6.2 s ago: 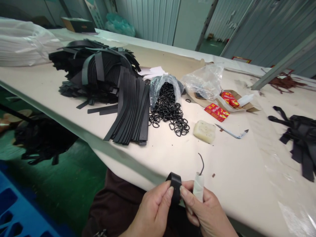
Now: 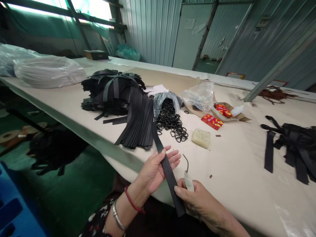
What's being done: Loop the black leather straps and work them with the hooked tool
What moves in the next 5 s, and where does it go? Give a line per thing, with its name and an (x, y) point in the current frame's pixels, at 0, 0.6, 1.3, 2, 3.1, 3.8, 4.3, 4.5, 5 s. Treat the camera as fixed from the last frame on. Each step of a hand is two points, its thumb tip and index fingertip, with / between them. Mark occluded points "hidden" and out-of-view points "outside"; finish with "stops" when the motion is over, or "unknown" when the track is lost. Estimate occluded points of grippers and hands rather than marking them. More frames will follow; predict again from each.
white-handled hooked tool: (189, 182) (197, 188) (213, 177) (204, 170) (181, 138) (188, 155) (184, 183) (178, 201) (187, 186)
black leather strap: (169, 174) (170, 175) (176, 173) (179, 169) (159, 155) (166, 155) (158, 161) (159, 169) (160, 171)
black metal D-ring: hidden hidden hidden hidden (170, 140) (168, 157) (167, 163) (164, 175) (163, 190)
left hand: (166, 150)/(169, 146) (163, 149)/(162, 141) (185, 174)/(179, 179) (179, 172)/(183, 182) (166, 145)/(168, 155) (171, 155)/(168, 165) (161, 162)/(154, 177) (157, 164)/(167, 175) (163, 174)/(169, 167)
right hand: (174, 183)/(182, 193) (183, 194)/(193, 206) (196, 174)/(193, 180) (186, 166)/(188, 172) (170, 140)/(172, 143) (174, 155)/(172, 150) (177, 169)/(170, 162) (176, 187)/(164, 177) (173, 183)/(171, 187)

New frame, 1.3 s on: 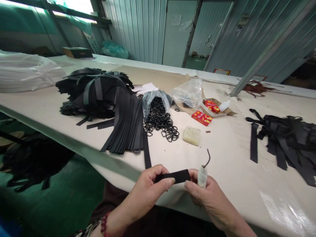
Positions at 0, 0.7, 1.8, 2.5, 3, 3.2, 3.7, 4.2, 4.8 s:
white-handled hooked tool: (202, 178) (193, 172) (170, 139) (177, 158) (173, 189) (166, 211) (178, 190) (169, 174) (164, 178)
black leather strap: (165, 178) (168, 173) (147, 160) (155, 159) (146, 167) (147, 176) (150, 177) (147, 176) (146, 173)
black metal D-ring: hidden hidden (159, 143) (157, 162) (156, 168) (153, 182) (153, 198) (145, 200) (146, 198)
left hand: (174, 179)/(168, 184) (168, 177)/(173, 187) (154, 149)/(157, 159) (160, 159)/(157, 170) (150, 168)/(143, 185) (145, 170)/(156, 181) (152, 181)/(159, 171) (154, 183)/(163, 173) (153, 178)/(159, 182)
right hand: (185, 177)/(183, 183) (175, 170)/(179, 175) (159, 143)/(161, 146) (163, 159)/(160, 154) (166, 174)/(158, 168) (165, 194)/(151, 186) (163, 189)/(161, 193) (155, 174)/(156, 177) (156, 176)/(155, 178)

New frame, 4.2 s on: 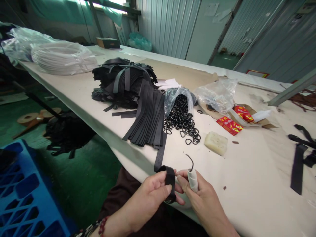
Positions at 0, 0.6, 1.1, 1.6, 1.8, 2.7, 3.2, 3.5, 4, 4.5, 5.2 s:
white-handled hooked tool: (193, 180) (187, 183) (182, 225) (184, 222) (185, 221) (268, 153) (244, 140) (241, 140) (246, 173) (231, 174) (246, 157)
black leather strap: (169, 176) (168, 172) (178, 172) (178, 173) (178, 173) hidden hidden (179, 153) (186, 161) (187, 164) (182, 170)
black metal D-ring: (168, 201) (167, 198) (172, 197) (176, 196) hidden hidden hidden hidden hidden hidden hidden
left hand: (179, 186)/(188, 178) (177, 180)/(184, 187) (181, 187)/(189, 186) (179, 186)/(189, 188) (178, 187)/(190, 188) unknown
right hand: (177, 176)/(176, 179) (178, 179)/(176, 180) (189, 196)/(180, 194) (189, 191)/(182, 197) (191, 191)/(184, 202) (265, 143)/(244, 144) (231, 132)/(228, 138) (223, 134)/(225, 138) (241, 165)/(227, 168) (224, 167)/(212, 173) (222, 150)/(218, 162)

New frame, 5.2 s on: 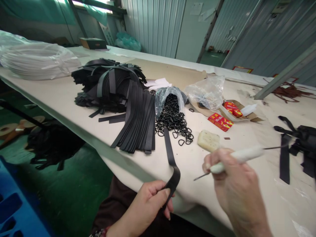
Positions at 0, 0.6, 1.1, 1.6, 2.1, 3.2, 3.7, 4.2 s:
white-handled hooked tool: (237, 159) (194, 189) (196, 196) (218, 207) (219, 209) (197, 233) (203, 218) (209, 203)
black leather strap: (175, 176) (175, 177) (180, 181) (191, 189) (188, 193) (181, 198) (183, 189) (185, 181)
black metal D-ring: hidden hidden hidden hidden hidden (179, 220) (181, 204) (183, 190)
left hand: (173, 188)/(174, 204) (177, 191)/(180, 207) (183, 205)/(180, 221) (192, 201)/(193, 220) (189, 201)/(199, 216) (172, 204)/(181, 220) unknown
right hand: (213, 153)/(210, 166) (175, 185)/(176, 193) (178, 191)/(181, 198) (203, 201)/(197, 202) (199, 200)/(191, 204) (188, 214)/(179, 206) unknown

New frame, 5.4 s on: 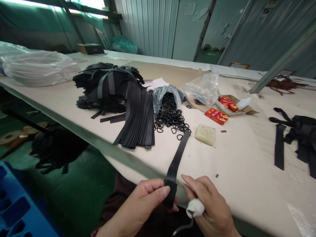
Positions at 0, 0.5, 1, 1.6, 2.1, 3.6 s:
white-handled hooked tool: (195, 208) (197, 209) (195, 170) (184, 159) (177, 172) hidden
black leather strap: (172, 176) (172, 174) (173, 165) (161, 158) (160, 158) (169, 164)
black metal D-ring: (167, 182) (170, 181) (168, 172) (162, 177) (157, 181) hidden
left hand: (172, 187)/(179, 200) (177, 192)/(184, 190) (169, 184)/(166, 164) (157, 175)/(162, 173) (161, 168)/(165, 165) (170, 174)/(175, 174)
right hand: (189, 190)/(179, 178) (180, 191)/(177, 182) (176, 166)/(180, 178) (164, 157)/(168, 167) (166, 170)/(164, 164) (180, 182)/(169, 184)

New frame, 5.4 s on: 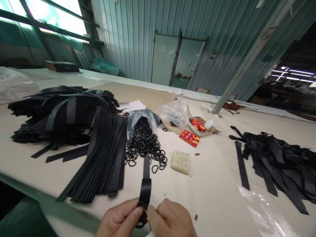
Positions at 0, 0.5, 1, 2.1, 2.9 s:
white-handled hooked tool: (151, 234) (204, 156) (191, 152) (181, 190) (173, 189)
black leather strap: (146, 190) (142, 186) (139, 182) (150, 193) (145, 206)
black metal D-ring: (140, 223) hidden hidden hidden outside
right hand: (156, 215)/(147, 211) (199, 152)/(194, 154) (183, 151)/(184, 155) (185, 176)/(174, 184) (168, 178)/(161, 194)

